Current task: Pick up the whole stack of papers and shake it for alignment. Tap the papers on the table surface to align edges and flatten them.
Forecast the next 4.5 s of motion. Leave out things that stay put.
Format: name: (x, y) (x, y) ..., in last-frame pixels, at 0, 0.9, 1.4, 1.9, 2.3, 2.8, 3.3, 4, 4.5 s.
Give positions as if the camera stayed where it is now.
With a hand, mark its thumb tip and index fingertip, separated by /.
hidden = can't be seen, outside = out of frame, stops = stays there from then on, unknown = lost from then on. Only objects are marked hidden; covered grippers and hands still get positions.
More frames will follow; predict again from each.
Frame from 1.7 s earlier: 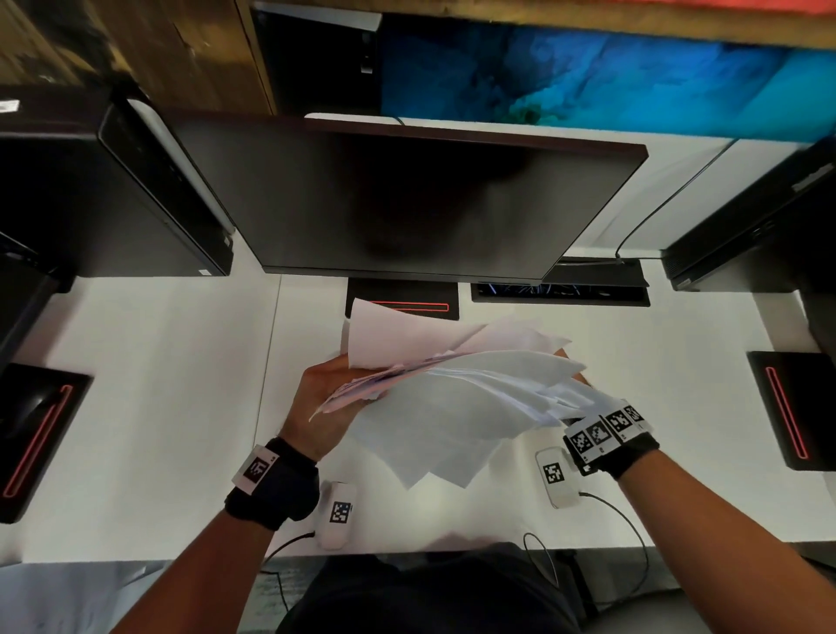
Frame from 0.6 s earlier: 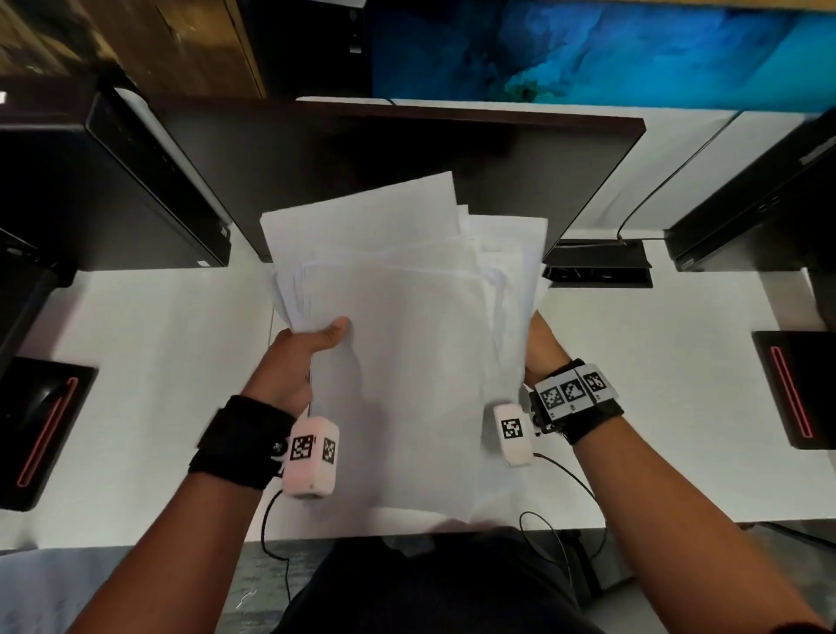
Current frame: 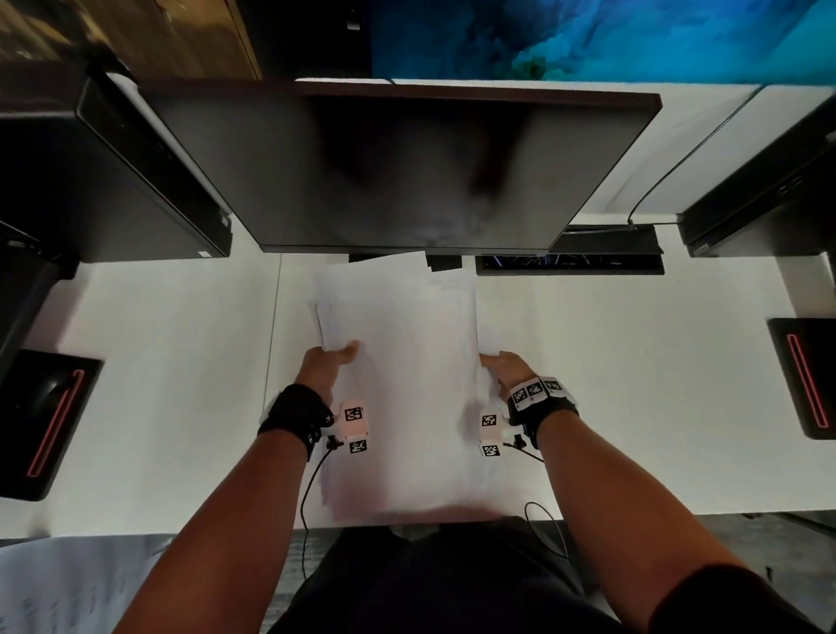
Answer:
stack of white papers: (405, 386) (414, 397) (410, 408) (420, 420) (417, 426) (392, 395) (391, 403) stops
pair of white paper sheets: hidden hidden hidden hidden hidden hidden (486, 396) (528, 383) (620, 301)
left hand: (363, 343)/(352, 354) (366, 361)/(360, 358) (359, 373)/(357, 354) (359, 377)/(364, 365) (350, 375)/(354, 363) (323, 365)/(323, 360) (327, 368)/(327, 365) (333, 369)/(329, 367) (339, 367)/(333, 365)
right hand: (467, 358)/(471, 362) (466, 364)/(469, 370) (484, 358)/(483, 358) (524, 329)/(497, 350) (504, 331)/(482, 351) (497, 360)/(491, 358) (499, 373)/(501, 374) (557, 368)/(565, 364) (691, 315)/(693, 313)

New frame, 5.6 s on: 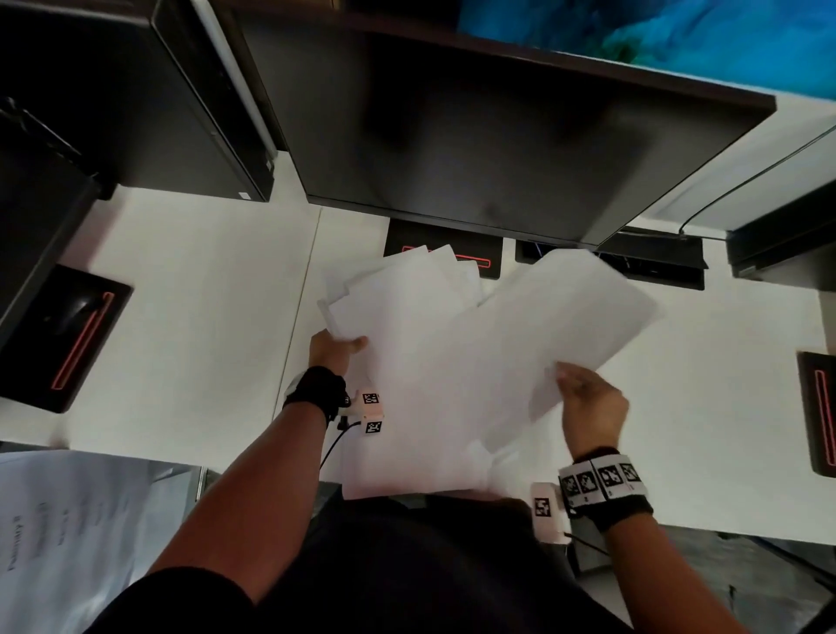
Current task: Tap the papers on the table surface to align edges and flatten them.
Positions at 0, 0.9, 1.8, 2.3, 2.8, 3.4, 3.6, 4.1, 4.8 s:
stack of white papers: (408, 379) (412, 379) (423, 379) (437, 378) (437, 377) (424, 376) (424, 377) (428, 382) (443, 359)
single white paper sheet: hidden hidden hidden hidden (514, 358) (590, 342) (630, 314) (431, 369) hidden
left hand: (368, 341)/(356, 338) (368, 323)/(363, 338) (374, 332)/(366, 327) (400, 323)/(372, 297) (397, 322)/(375, 314) (379, 327)/(364, 303) (378, 327)/(363, 318) (387, 329)/(376, 336) (401, 330)/(397, 315)
right hand: (562, 376)/(556, 368) (485, 354)/(468, 340) (507, 359)/(512, 365) (518, 356)/(525, 361) (521, 350)/(525, 352) (681, 345)/(665, 326) (768, 289)/(742, 274) (449, 287)/(428, 277) (491, 341)/(509, 334)

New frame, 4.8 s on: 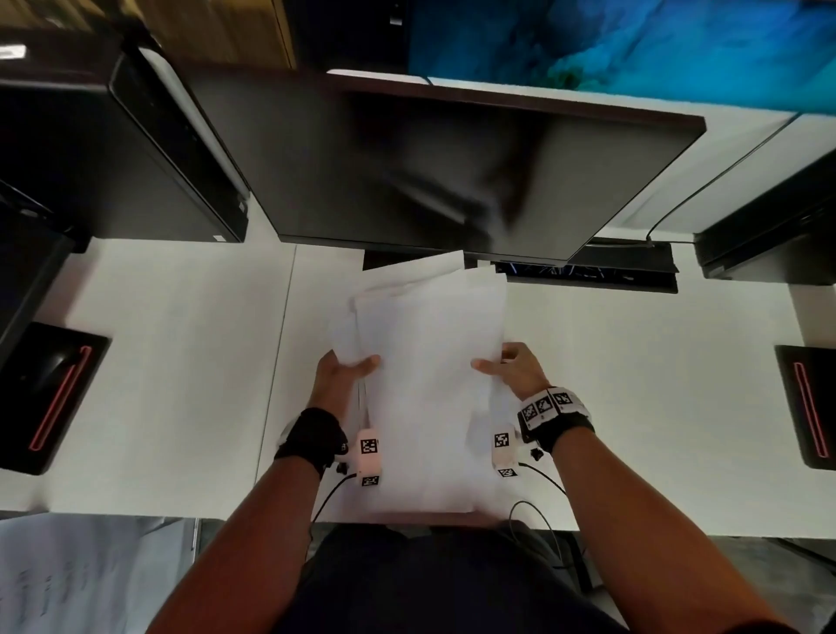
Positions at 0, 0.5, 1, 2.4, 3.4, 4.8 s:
stack of white papers: (425, 386) (443, 282) (453, 304) (459, 317) (479, 214) (480, 287)
left hand: (380, 361)/(375, 346) (375, 307)/(365, 281) (412, 326)/(398, 297) (419, 325)/(412, 297) (415, 278)/(439, 300) (438, 290)/(408, 230)
right hand: (471, 363)/(489, 354) (497, 323)/(507, 309) (491, 331)/(508, 319) (499, 331)/(517, 299) (526, 298)/(536, 265) (524, 303)/(574, 249)

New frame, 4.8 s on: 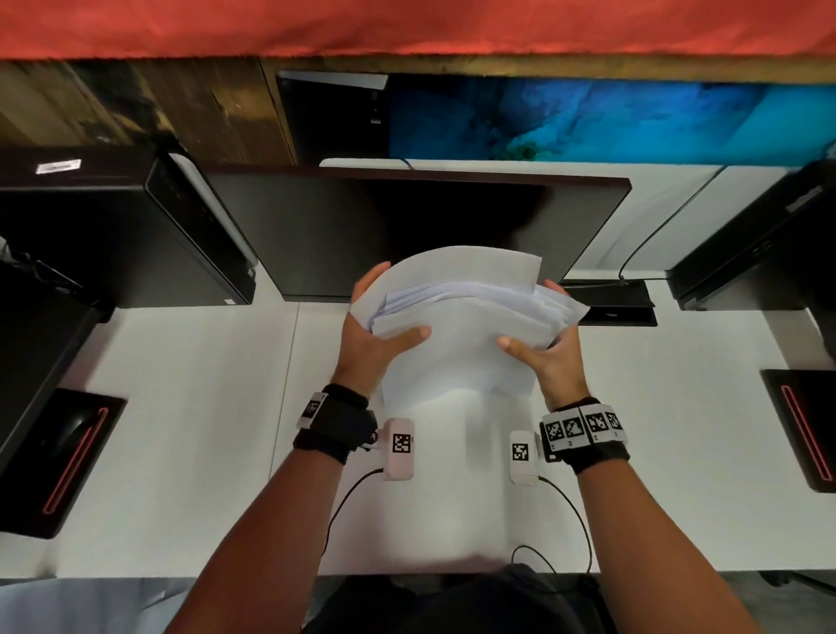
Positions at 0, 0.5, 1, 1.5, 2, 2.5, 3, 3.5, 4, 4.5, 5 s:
stack of white papers: (460, 329) (453, 339) (454, 356) (469, 311) (456, 338) (465, 321) (461, 321) (465, 321) (462, 318) (462, 322) (457, 317)
left hand: (421, 334)/(392, 284) (419, 349)/(404, 320) (420, 345)/(398, 307) (415, 322)/(413, 307) (417, 349)/(385, 298) (428, 342)/(404, 306) (424, 339)/(401, 303) (425, 339)/(400, 309) (424, 324)/(397, 289) (423, 306)/(392, 256) (396, 261)/(394, 259)
right hand: (500, 341)/(541, 291) (497, 353)/(522, 319) (491, 361)/(510, 338) (504, 335)/(501, 342) (497, 343)/(542, 302) (536, 267)/(583, 260) (535, 251)/(552, 249) (583, 279)/(549, 259) (494, 323)/(544, 276) (502, 320)/(563, 264) (508, 306)/(525, 263)

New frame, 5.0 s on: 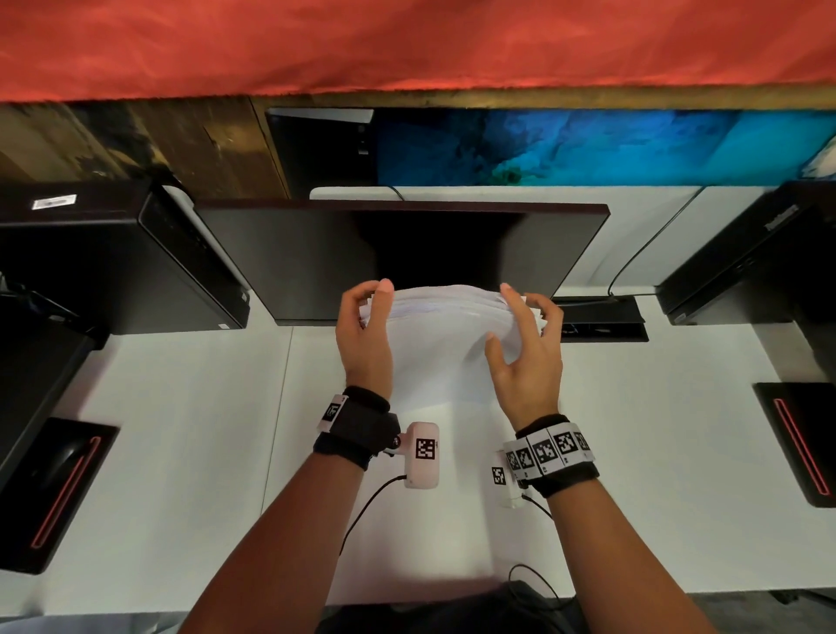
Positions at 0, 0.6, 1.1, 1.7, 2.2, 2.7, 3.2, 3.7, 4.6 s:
stack of white papers: (444, 342) (448, 342) (450, 354) (447, 344) (441, 360) (428, 380) (429, 376) (434, 388) (443, 408)
left hand: (383, 289)/(382, 286) (349, 306)/(393, 300) (364, 334)/(384, 326) (370, 328)/(393, 318) (413, 344)/(407, 320) (353, 358)/(348, 335) (367, 404)/(358, 391) (366, 420)/(359, 389) (359, 421)/(361, 403)
right hand: (494, 330)/(510, 289) (481, 350)/(521, 303) (473, 370)/(486, 358) (485, 350)/(490, 340) (467, 341)/(478, 349) (517, 396)/(518, 371) (496, 398)/(499, 390) (513, 398)/(537, 376) (544, 373)/(565, 365)

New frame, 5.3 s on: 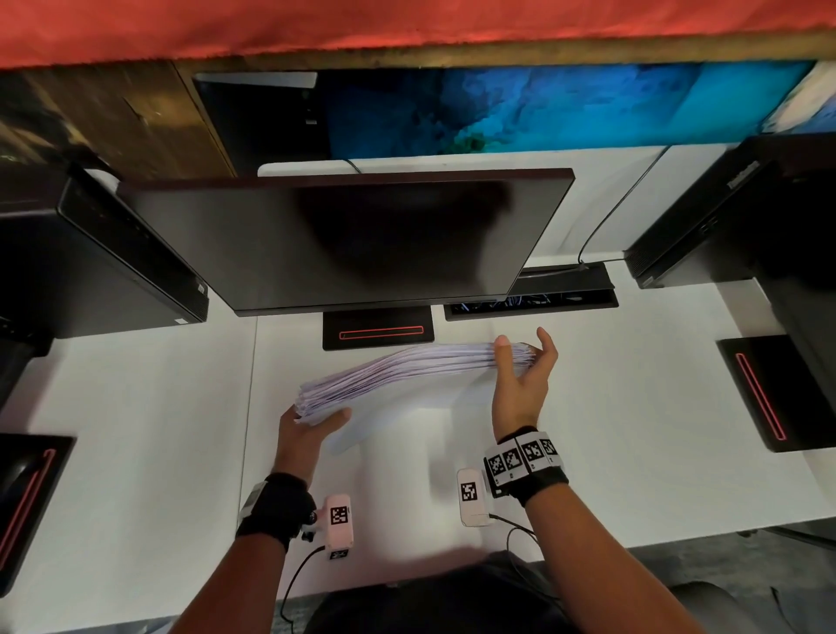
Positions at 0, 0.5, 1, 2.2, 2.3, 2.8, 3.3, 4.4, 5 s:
stack of white papers: (411, 379) (412, 379) (417, 376) (416, 373) (415, 370) (416, 373) (409, 379) (404, 353) (418, 358)
left hand: (347, 414)/(341, 392) (349, 414)/(340, 388) (348, 396)/(342, 381) (340, 384)/(320, 360) (326, 365)/(315, 357) (306, 359)/(316, 362) (329, 370)/(313, 369) (369, 375)/(368, 365) (378, 380)/(350, 337)
right hand: (505, 341)/(537, 330) (516, 350)/(537, 333) (488, 384)/(493, 370) (477, 396)/(486, 364) (476, 396)/(486, 363) (478, 399)/(487, 369) (483, 371)/(483, 352) (442, 366)/(444, 352) (445, 367)/(468, 327)

